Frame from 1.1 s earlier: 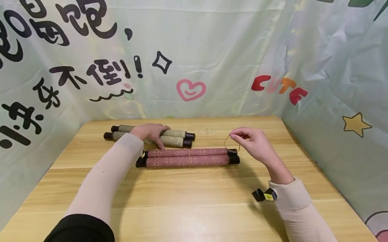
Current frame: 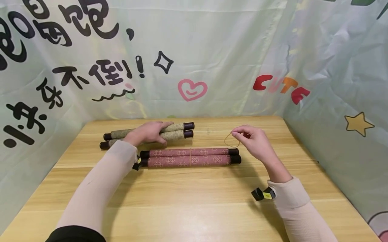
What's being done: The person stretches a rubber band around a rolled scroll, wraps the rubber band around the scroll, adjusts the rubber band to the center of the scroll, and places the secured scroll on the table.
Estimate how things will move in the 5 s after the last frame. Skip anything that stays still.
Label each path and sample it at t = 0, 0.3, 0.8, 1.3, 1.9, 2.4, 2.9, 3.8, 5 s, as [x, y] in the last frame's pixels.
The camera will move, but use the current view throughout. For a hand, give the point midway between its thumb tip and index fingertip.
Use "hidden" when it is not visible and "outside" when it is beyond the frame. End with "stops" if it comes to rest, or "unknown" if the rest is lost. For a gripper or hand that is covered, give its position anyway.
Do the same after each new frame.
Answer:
beige patterned scroll: [149, 135] [150, 134] [157, 136] [165, 141] [172, 148] [173, 152] [174, 159] [163, 147] [167, 150]
thin tan rubber band: [232, 140] [232, 139] [228, 142] [216, 146] [210, 150] [217, 155] [219, 163] [219, 148] [212, 136]
left hand: [173, 133] [173, 131] [180, 134] [188, 140] [194, 149] [194, 155] [196, 166] [196, 147] [191, 145]
right hand: [236, 133] [235, 133] [229, 138] [218, 147] [217, 144] [222, 142] [227, 142] [228, 136] [219, 144]

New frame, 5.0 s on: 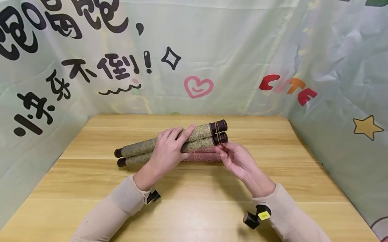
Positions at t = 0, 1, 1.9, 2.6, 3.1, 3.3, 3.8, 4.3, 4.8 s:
beige patterned scroll: [173, 145] [170, 150] [172, 148] [178, 152] [172, 141] [169, 140] [165, 144] [170, 149] [171, 151]
thin tan rubber band: [218, 134] [216, 131] [213, 133] [216, 140] [208, 123] [206, 123] [203, 126] [209, 138] [210, 147]
left hand: [197, 142] [198, 144] [198, 140] [205, 146] [193, 134] [192, 133] [191, 135] [197, 143] [200, 150]
right hand: [225, 142] [221, 137] [209, 150] [205, 148] [209, 145] [207, 145] [206, 150] [217, 142] [218, 150]

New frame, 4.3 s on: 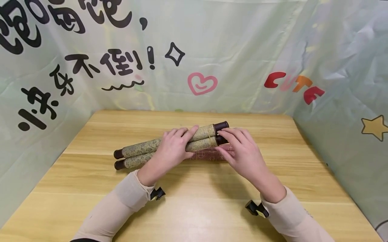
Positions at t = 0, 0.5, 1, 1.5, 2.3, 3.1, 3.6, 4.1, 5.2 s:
beige patterned scroll: [173, 147] [174, 149] [177, 152] [178, 153] [176, 153] [177, 152] [176, 156] stops
thin tan rubber band: [212, 136] [214, 145] [215, 150] [214, 153] [217, 154] [215, 150] [214, 157] [214, 153] [217, 153]
left hand: [200, 141] [203, 148] [206, 153] [206, 156] [205, 155] [203, 153] [207, 158] [203, 154] [204, 154]
right hand: [221, 141] [221, 148] [221, 153] [215, 157] [220, 155] [223, 152] [215, 157] [221, 154] [222, 154]

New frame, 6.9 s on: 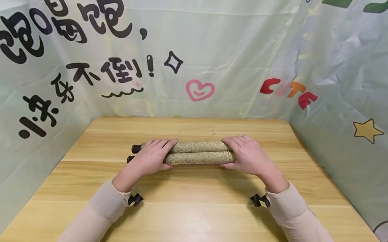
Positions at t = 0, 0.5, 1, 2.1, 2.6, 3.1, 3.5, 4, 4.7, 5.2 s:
thin tan rubber band: [229, 153] [227, 153] [229, 155] [224, 152] [224, 152] [225, 152] [222, 157] [223, 157] [220, 153] [217, 151]
right hand: [225, 154] [229, 153] [226, 155] [229, 153] [219, 157] [226, 153] [219, 156] [218, 156] [214, 158] [223, 153]

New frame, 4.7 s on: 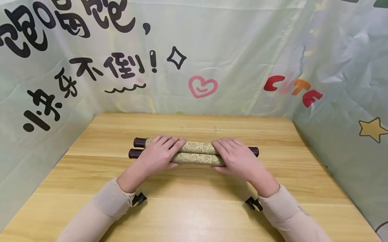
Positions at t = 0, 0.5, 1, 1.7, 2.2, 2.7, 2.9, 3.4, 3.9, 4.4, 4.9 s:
beige patterned scroll: [193, 153] [191, 149] [194, 152] [196, 154] [194, 155] [198, 159] stops
thin tan rubber band: [222, 151] [220, 148] [223, 155] [219, 157] [218, 156] [216, 156] [215, 156] [214, 155] [212, 156] stops
left hand: [186, 153] [185, 150] [187, 154] [188, 156] [188, 156] [191, 160] [191, 160] [189, 157] [192, 161] stops
right hand: [216, 155] [226, 150] [221, 154] [216, 156] [219, 156] [208, 162] [210, 161] [218, 156] [208, 162] [216, 159] [211, 159]

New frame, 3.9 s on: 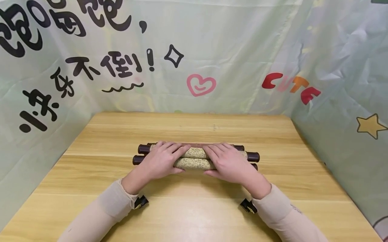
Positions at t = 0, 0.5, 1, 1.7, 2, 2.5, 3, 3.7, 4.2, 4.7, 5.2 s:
beige patterned scroll: [196, 158] [196, 155] [196, 156] [196, 156] [198, 157] [199, 159] [198, 158] [197, 157] [197, 159] [198, 165] [197, 168]
thin tan rubber band: [210, 154] [208, 155] [209, 156] [204, 156] [206, 157] [204, 158] [203, 159] [198, 157] [197, 159] [199, 165] [197, 168]
left hand: [191, 160] [190, 158] [190, 158] [191, 158] [192, 159] [193, 161] [193, 160] [190, 159] [191, 160] [193, 167] [191, 171]
right hand: [207, 161] [214, 158] [210, 158] [210, 159] [209, 158] [200, 161] [205, 160] [215, 157] [220, 159] [222, 166] [219, 170]

